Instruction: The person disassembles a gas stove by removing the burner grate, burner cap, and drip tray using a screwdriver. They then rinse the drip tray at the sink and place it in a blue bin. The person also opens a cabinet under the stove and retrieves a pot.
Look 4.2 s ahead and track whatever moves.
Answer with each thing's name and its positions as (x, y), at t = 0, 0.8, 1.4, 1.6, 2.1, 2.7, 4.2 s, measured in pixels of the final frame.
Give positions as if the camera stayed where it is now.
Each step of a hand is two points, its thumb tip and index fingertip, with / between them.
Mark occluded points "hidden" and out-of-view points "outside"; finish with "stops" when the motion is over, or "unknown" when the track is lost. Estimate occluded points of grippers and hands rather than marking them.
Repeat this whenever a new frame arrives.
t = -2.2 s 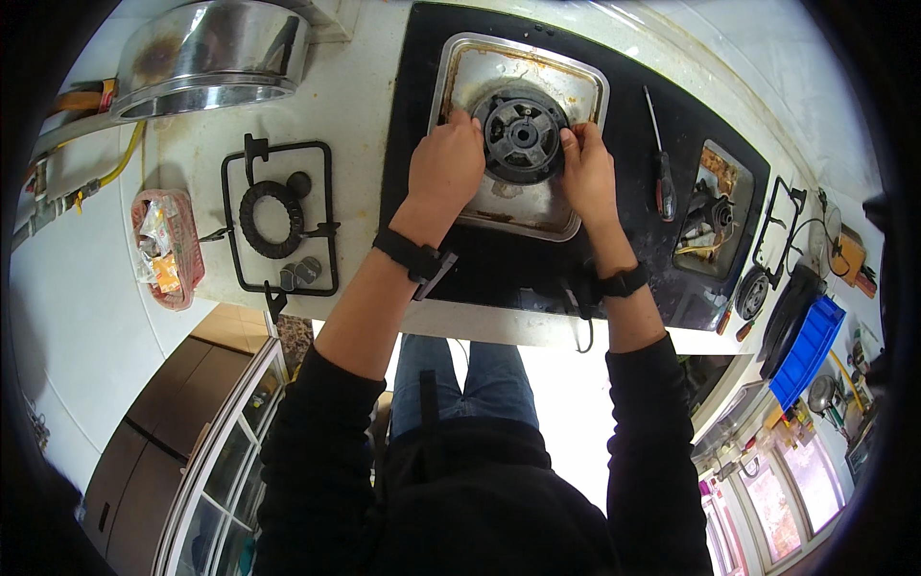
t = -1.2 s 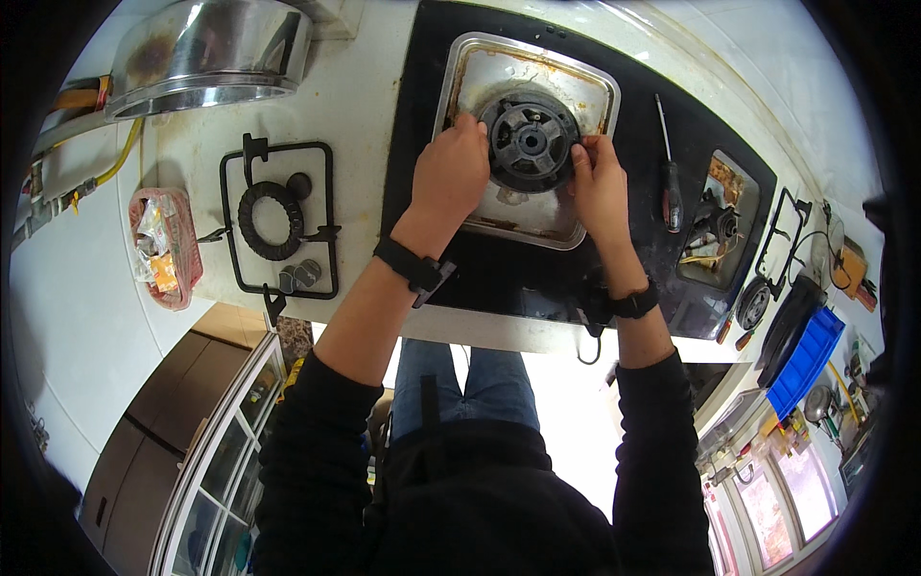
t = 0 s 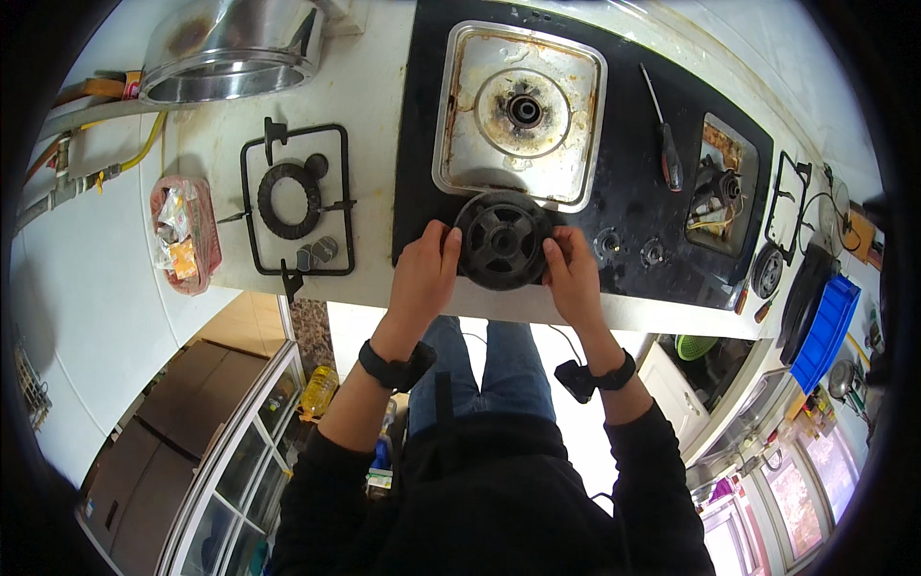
round black burner head: (504, 239) (325, 228) (300, 206) (286, 207) stops
screwdriver with black and red handle: (666, 137) (666, 137) (666, 137) (666, 137) (666, 137) (666, 137) (690, 246)
left hand: (456, 231)/(445, 245) (280, 245)/(285, 254) (267, 227)/(271, 242) (262, 228)/(265, 243) (414, 292)/(401, 251) (536, 291)/(521, 293) (579, 285)/(583, 273)
right hand: (546, 240)/(548, 236) (362, 219)/(365, 198) (324, 193)/(328, 180) (318, 196)/(319, 168) (501, 299)/(500, 263) (687, 332)/(697, 324) (701, 261)/(701, 234)

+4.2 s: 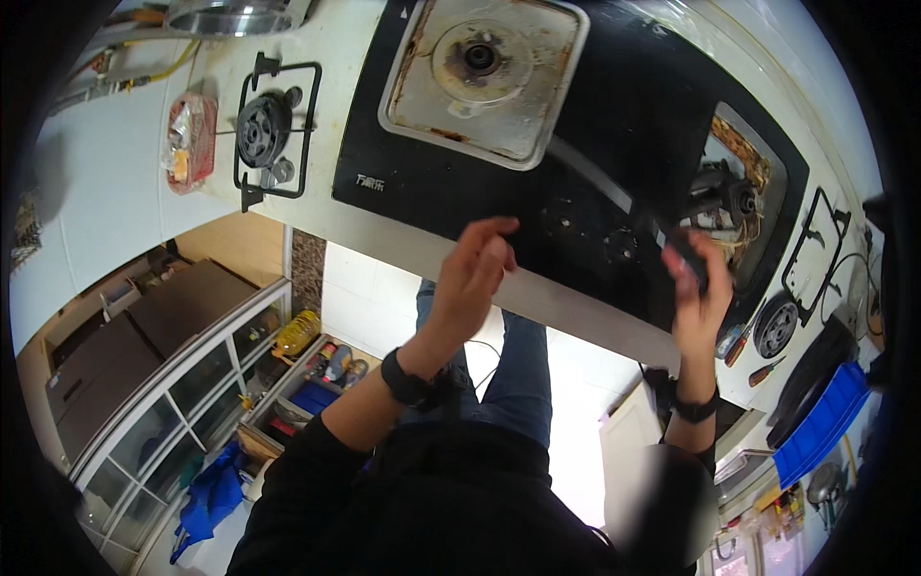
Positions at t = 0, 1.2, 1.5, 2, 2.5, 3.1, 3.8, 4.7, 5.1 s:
screwdriver with black and red handle: (655, 230) (519, 26) (520, 22) (516, 18) (516, 12) (502, 15) (467, 9) (454, 4) (446, 26)
left hand: (502, 249)/(519, 242) (410, 174)/(417, 152) (413, 169)/(419, 150) (413, 166)/(420, 150) (415, 163)/(421, 147) (438, 121)/(442, 108) (432, 121)/(437, 111) (423, 110)/(427, 97) (492, 66)/(492, 34)
right hand: (675, 261)/(684, 230) (570, 43)/(588, 29) (564, 42)/(582, 27) (562, 36)/(581, 23) (559, 26)/(584, 17) (536, 26)/(579, 21) (515, 29)/(520, 4) (508, 15)/outside (483, 16)/outside

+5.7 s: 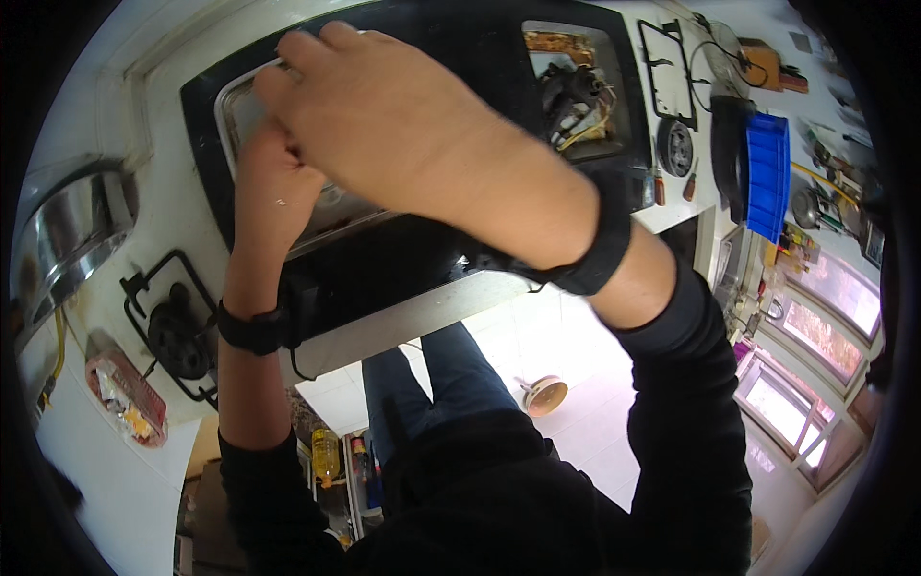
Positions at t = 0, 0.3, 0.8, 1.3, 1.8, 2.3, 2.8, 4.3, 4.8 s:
left hand: (340, 131)/(322, 115) (331, 122)/(317, 105) (326, 111)/(324, 100) (342, 114)/(335, 101) (348, 108)/(340, 100) (355, 111)/(345, 92) (347, 112)/(331, 92) (346, 115)/(340, 87) (337, 83)/(301, 105)
right hand: (305, 127)/(296, 98) (315, 85)/(332, 58) (318, 80)/(337, 44) (326, 93)/(333, 50) (319, 92)/(337, 53) (328, 86)/(333, 54) (322, 86)/(329, 53) (318, 89)/(317, 44) (361, 115)/(358, 98)

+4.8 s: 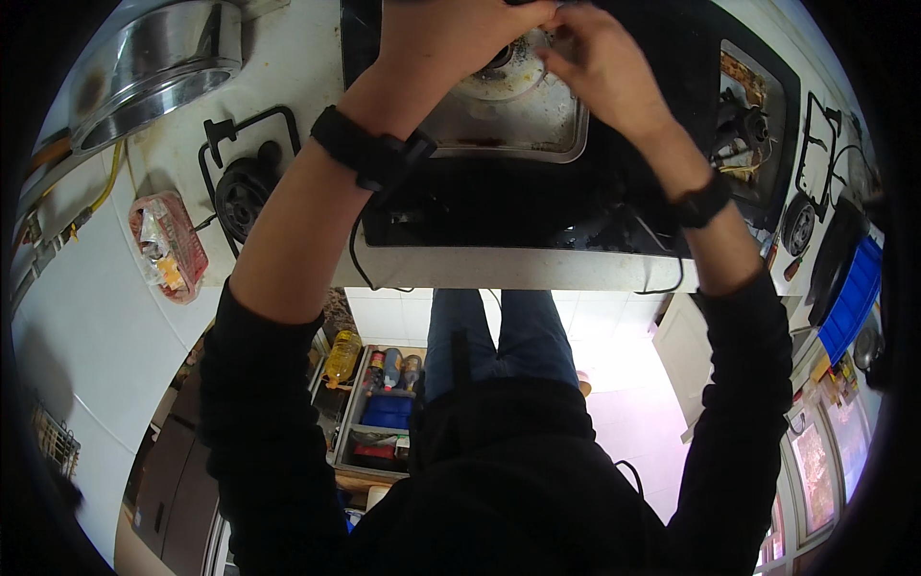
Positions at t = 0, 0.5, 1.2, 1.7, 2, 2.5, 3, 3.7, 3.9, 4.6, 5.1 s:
screwdriver with black and red handle: hidden outside (253, 298) (312, 221) (550, 154) (567, 75) (559, 67) (506, 53) (496, 60) (470, 50) (494, 44)
left hand: (552, 3)/(500, 6) (556, 10)/outside (261, 262)/(259, 278) (325, 206)/(294, 213) (522, 218)/(486, 173) (499, 225)/(488, 203) (486, 217)/(473, 196) (448, 119)/(436, 101) (442, 96)/(429, 75) (514, 65)/(488, 39) (519, 74)/(506, 49)
right hand: (557, 47)/(559, 29) (533, 53)/(538, 42) (304, 86)/(304, 76) (350, 233)/(318, 165) (537, 192)/(598, 105) (562, 88)/(599, 46) (557, 78)/(591, 39) (500, 67)/(551, 18) (537, 68)/(505, 37) (404, 72)/(469, 21) (456, 65)/(489, 9)

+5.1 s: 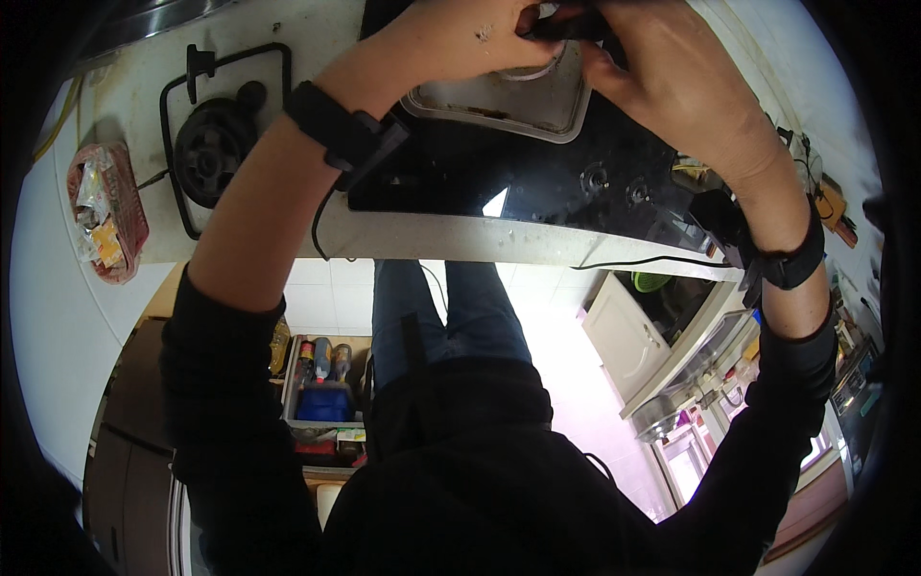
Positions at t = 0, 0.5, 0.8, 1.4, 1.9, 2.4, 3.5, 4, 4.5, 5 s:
screwdriver with black and red handle: (564, 26) (553, 15) (556, 18) (562, 24) (557, 28) (547, 22) (557, 22) (556, 26) (584, 31) (626, 56)
left hand: (564, 56)/(552, 32) (567, 50)/(551, 27) (566, 69)/(556, 28) (556, 51)/(538, 30) (576, 59)/(569, 42) (538, 44)/(521, 29) (501, 61)/(489, 44) (504, 56)/(490, 44) (511, 53)/(493, 42) (308, 26)/(293, 17)
right hand: (556, 32)/outside (584, 12)/outside (589, 22)/outside (597, 29)/(606, 0) (598, 30)/outside (581, 7)/outside (573, 2)/outside (606, 43)/(623, 13) (614, 47)/(637, 29) (686, 73)/(692, 46)

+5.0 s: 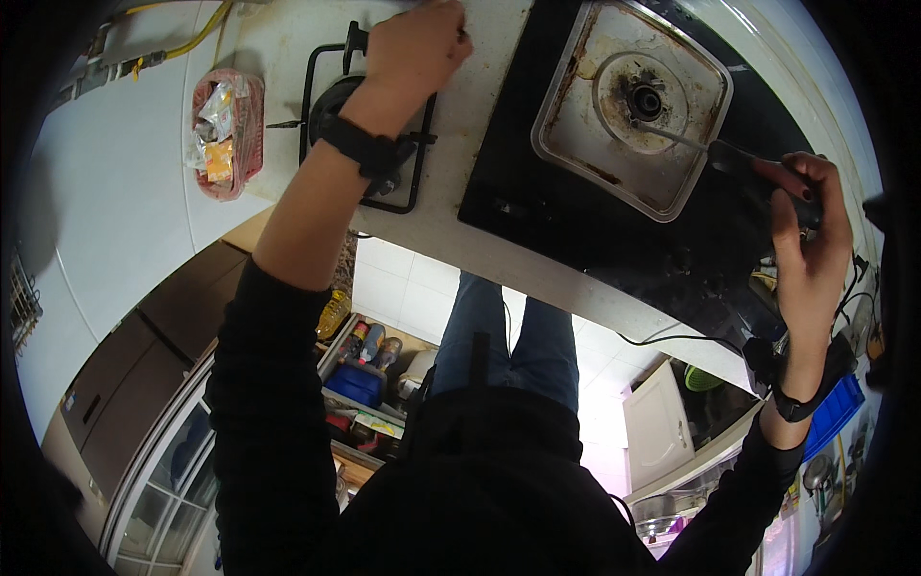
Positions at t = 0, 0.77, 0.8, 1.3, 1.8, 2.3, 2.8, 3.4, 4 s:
screwdriver with black and red handle: (731, 158) (707, 82) (706, 82) (694, 65) (685, 79) (695, 77) hidden hidden hidden
left hand: (464, 42)/(453, 29) (621, 109)/(615, 83) (621, 110)/(616, 84) (612, 91)/(611, 71) (646, 70)/(656, 50) (675, 81)/(684, 66) (682, 87)/(678, 68) (689, 72)/(681, 51) (686, 96)/(684, 74)
right hand: (776, 186)/(787, 161) (723, 72)/(743, 77) (721, 72)/(741, 77) (710, 28)/(743, 52) (701, 80)/(724, 67) (710, 68)/(738, 63) (695, 57)/(716, 37) (698, 57)/(720, 43) (684, 66)/(700, 41)

